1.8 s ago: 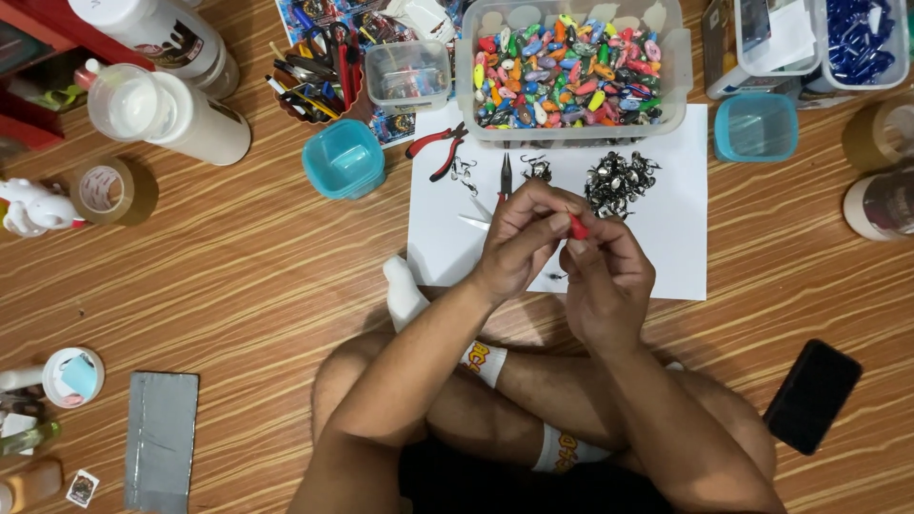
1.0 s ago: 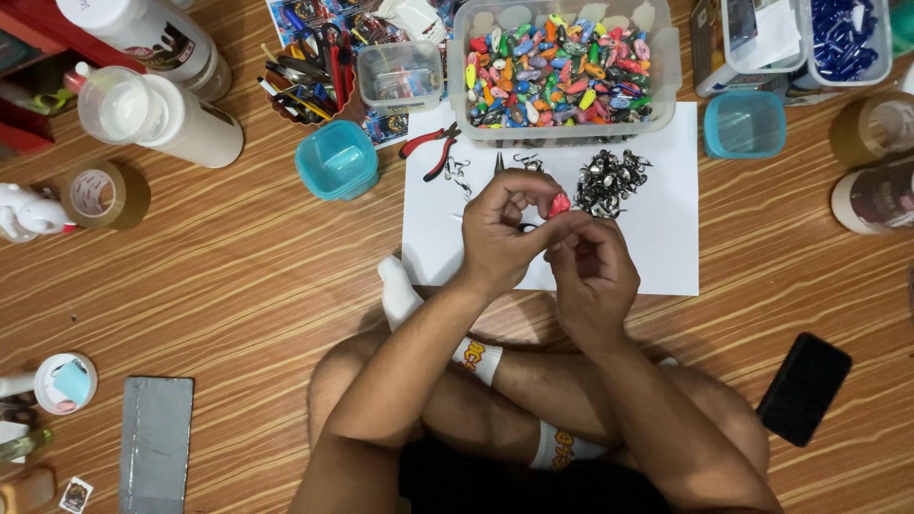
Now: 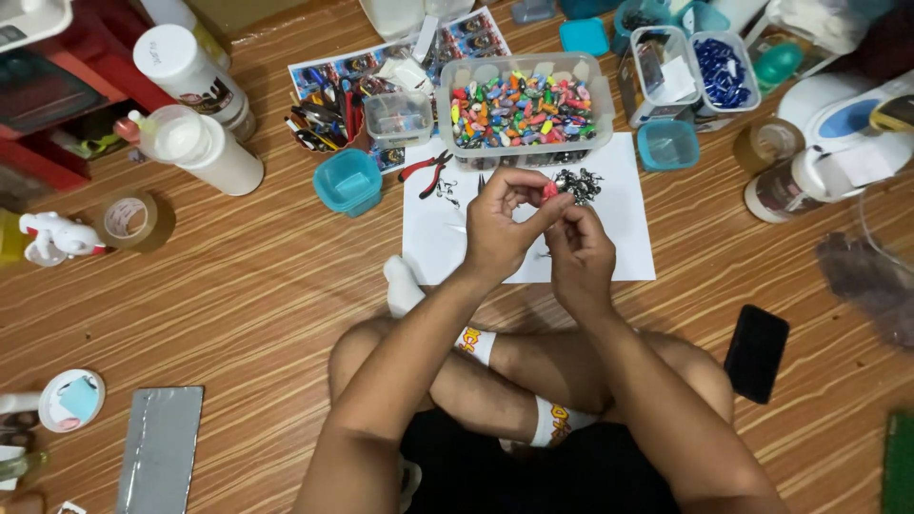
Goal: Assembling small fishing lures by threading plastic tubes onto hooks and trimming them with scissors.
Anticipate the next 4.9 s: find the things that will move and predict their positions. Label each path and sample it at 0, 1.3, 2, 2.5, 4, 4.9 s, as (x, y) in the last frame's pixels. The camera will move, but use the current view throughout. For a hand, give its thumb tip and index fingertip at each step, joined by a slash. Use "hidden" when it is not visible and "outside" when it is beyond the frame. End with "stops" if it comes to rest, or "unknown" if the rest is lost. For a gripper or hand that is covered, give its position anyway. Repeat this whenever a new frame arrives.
red lure body: (550, 191) (564, 170) (544, 189) (540, 197) (535, 207) (530, 203)
left hand: (570, 203)/(548, 181) (575, 182)/(568, 154) (550, 195)/(552, 176) (542, 205)/(551, 182) (546, 212)/(543, 208) (539, 211)/(538, 203)
right hand: (548, 222)/(547, 224) (568, 183)/(568, 168) (593, 167)/(591, 163) (557, 205)/(556, 177) (563, 205)/(563, 205) (570, 206)/(571, 202)

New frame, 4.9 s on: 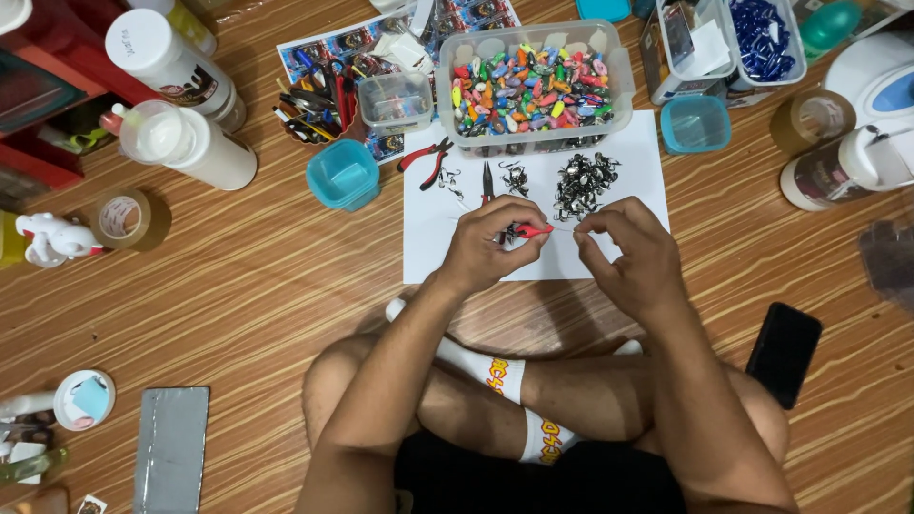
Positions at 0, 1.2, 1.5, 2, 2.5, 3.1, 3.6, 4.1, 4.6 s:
red lure body: (533, 230) (563, 226) (560, 227) (569, 226) (568, 237) (570, 253) (568, 246) hidden hidden
metal hook with thin leader: hidden hidden (542, 239) (556, 242) (569, 252) (565, 273) hidden hidden hidden
left hand: (543, 237)/(541, 230) (541, 229)/(548, 218) (540, 228)/(544, 221) (544, 233)/(549, 227) (548, 223)/(568, 211) (564, 248)/(571, 229) (567, 248)/(575, 236) (566, 242)/(573, 232) (567, 234)/(572, 228)
right hand: (579, 233)/(579, 228) (565, 231)/(563, 213) (583, 233)/(583, 213) (602, 222)/(600, 221) (585, 230)/(584, 227) (584, 236)/(586, 234) (586, 237)/(589, 234) (582, 234)/(585, 233) (585, 226)/(588, 230)

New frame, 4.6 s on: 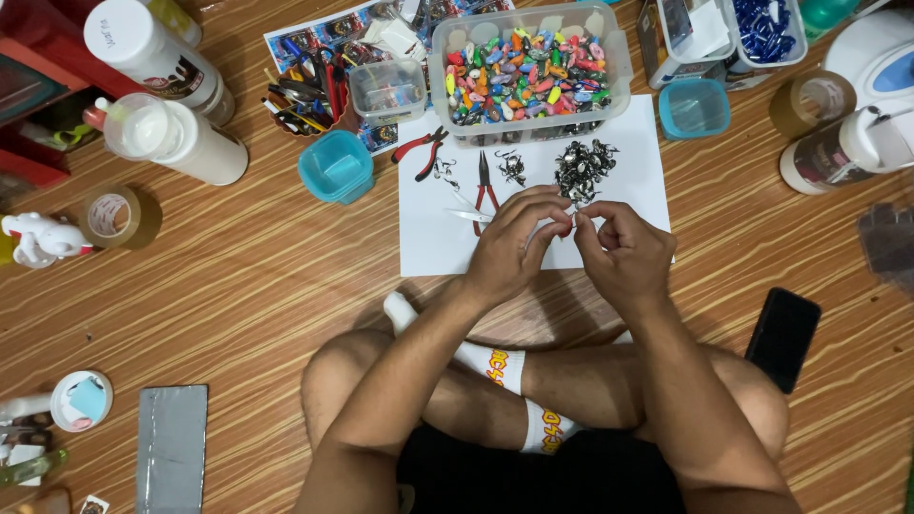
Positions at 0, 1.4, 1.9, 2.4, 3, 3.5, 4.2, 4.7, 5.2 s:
red lure body: hidden (550, 230) (545, 217) (539, 212) (553, 228) stops
left hand: (564, 223)/(569, 215) (556, 235)/(533, 228) (554, 227)/(521, 216) (551, 218)/(518, 195) (548, 224)/(554, 217) (544, 219)/(549, 221) (552, 232)/(562, 216) (540, 223)/(548, 190) (539, 224)/(551, 198)
right hand: (583, 213)/(585, 217) (615, 201)/(606, 194) (564, 215)/(556, 206) (559, 223)/(553, 222) (563, 232)/(563, 218) (557, 238)/(562, 220) (566, 238)/(572, 221) (558, 246)/(576, 232) (552, 249)/(578, 232)

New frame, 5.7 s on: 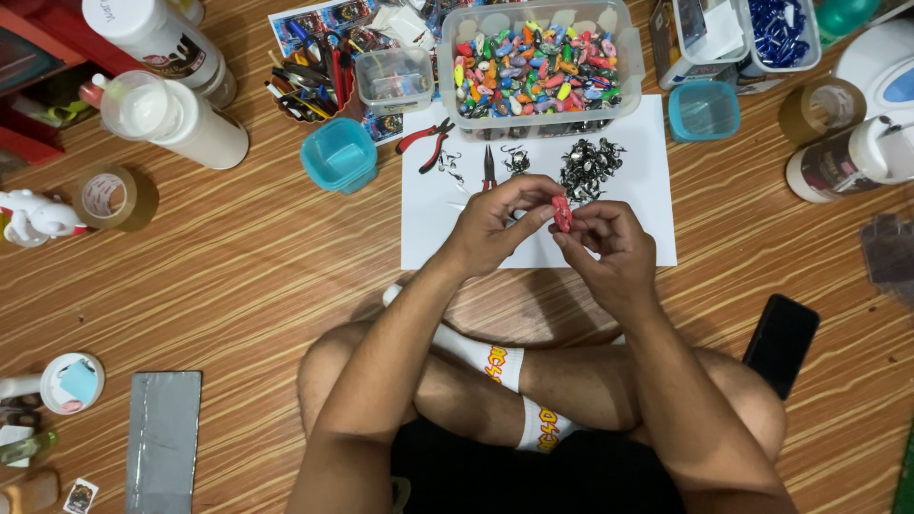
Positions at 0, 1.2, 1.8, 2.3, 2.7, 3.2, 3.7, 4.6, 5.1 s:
red lure body: (561, 214) (526, 212) stops
metal hook with thin leader: hidden hidden (535, 163) (568, 206) (543, 211) (567, 198) (564, 197) (559, 207) (548, 221)
left hand: (551, 213)/(559, 188) (487, 154)/(487, 133) (521, 178)/(514, 160) (556, 212)/(561, 200) (545, 197)/(542, 176) (539, 188)/(541, 168) (547, 193)/(546, 176) (557, 215)/(553, 184) (544, 202)/(547, 206)
right hand: (555, 237)/(579, 214) (520, 185)/(522, 181) (546, 165)/(541, 164) (579, 211)/(575, 210) (557, 214)/(555, 208) (631, 196)/(615, 193) (624, 203)/(610, 198) (573, 203)/(565, 190) (564, 207)/(561, 199)

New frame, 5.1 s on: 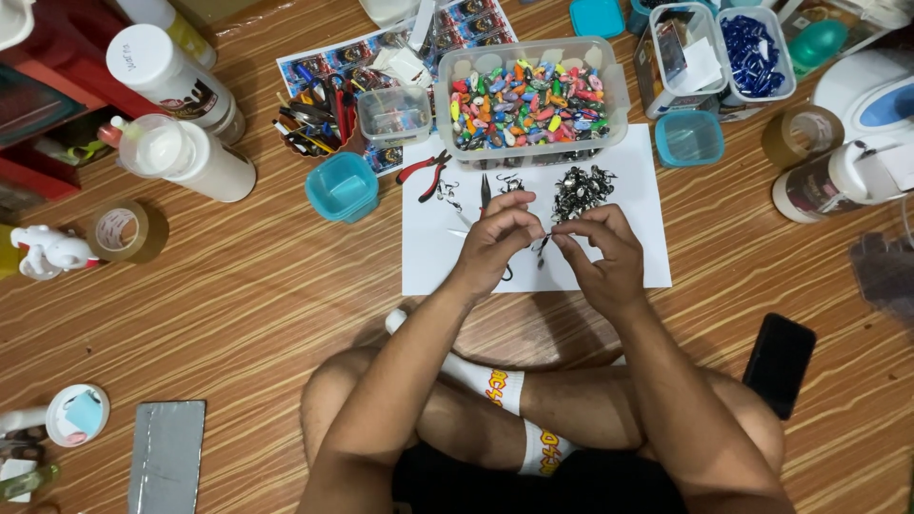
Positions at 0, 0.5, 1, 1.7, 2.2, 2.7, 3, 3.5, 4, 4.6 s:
purple lure body: hidden hidden hidden hidden hidden (512, 132) (526, 141) (545, 203) (549, 208) (535, 190)
metal hook with thin leader: (543, 248) (549, 252) (566, 227) hidden hidden hidden hidden (615, 239) (606, 256) hidden
left hand: (538, 231)/(541, 234) (549, 235)/(552, 216) (529, 224)/(530, 219) (525, 157)/(523, 140) (542, 142)/(517, 115) (517, 135)/(511, 124) (529, 152)/(532, 127) (546, 225)/(542, 181) (556, 224)/(549, 191) (518, 185)/(536, 165)
right hand: (557, 235)/(554, 227) (557, 235)/(553, 224) (579, 236)/(581, 227) (587, 162)/(598, 163) (607, 172)/(615, 171) (604, 170)/(612, 167) (604, 179)/(616, 176) (625, 184)/(623, 182) (603, 207)/(600, 203) (571, 233)/(572, 220)

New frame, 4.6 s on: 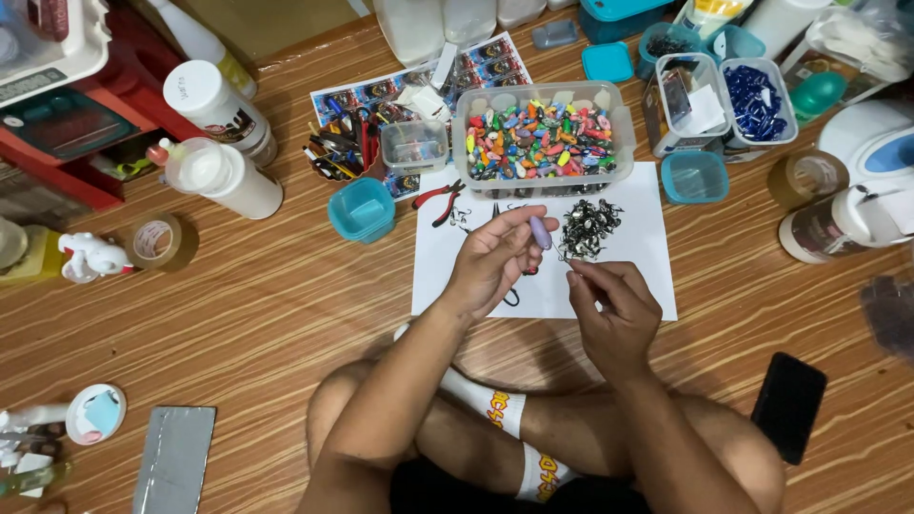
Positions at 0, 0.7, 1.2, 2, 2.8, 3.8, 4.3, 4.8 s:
purple lure body: (540, 231) (535, 228) (554, 249) (554, 247) (555, 252) (553, 269) (551, 268) (544, 255)
left hand: (524, 226)/(542, 207) (516, 221)/(535, 204) (539, 239)/(559, 227) (538, 240)/(556, 228) (539, 243)/(556, 233) (541, 257)/(553, 254) (537, 259)/(543, 255) (527, 248)/(543, 237)
right hand: (574, 274)/(575, 261) (566, 275)/(567, 263) (567, 274)/(569, 261) (567, 271)/(568, 262) (569, 269)/(567, 262) (563, 278)/(563, 276) (559, 276)/(559, 273) (553, 276)/(557, 267)

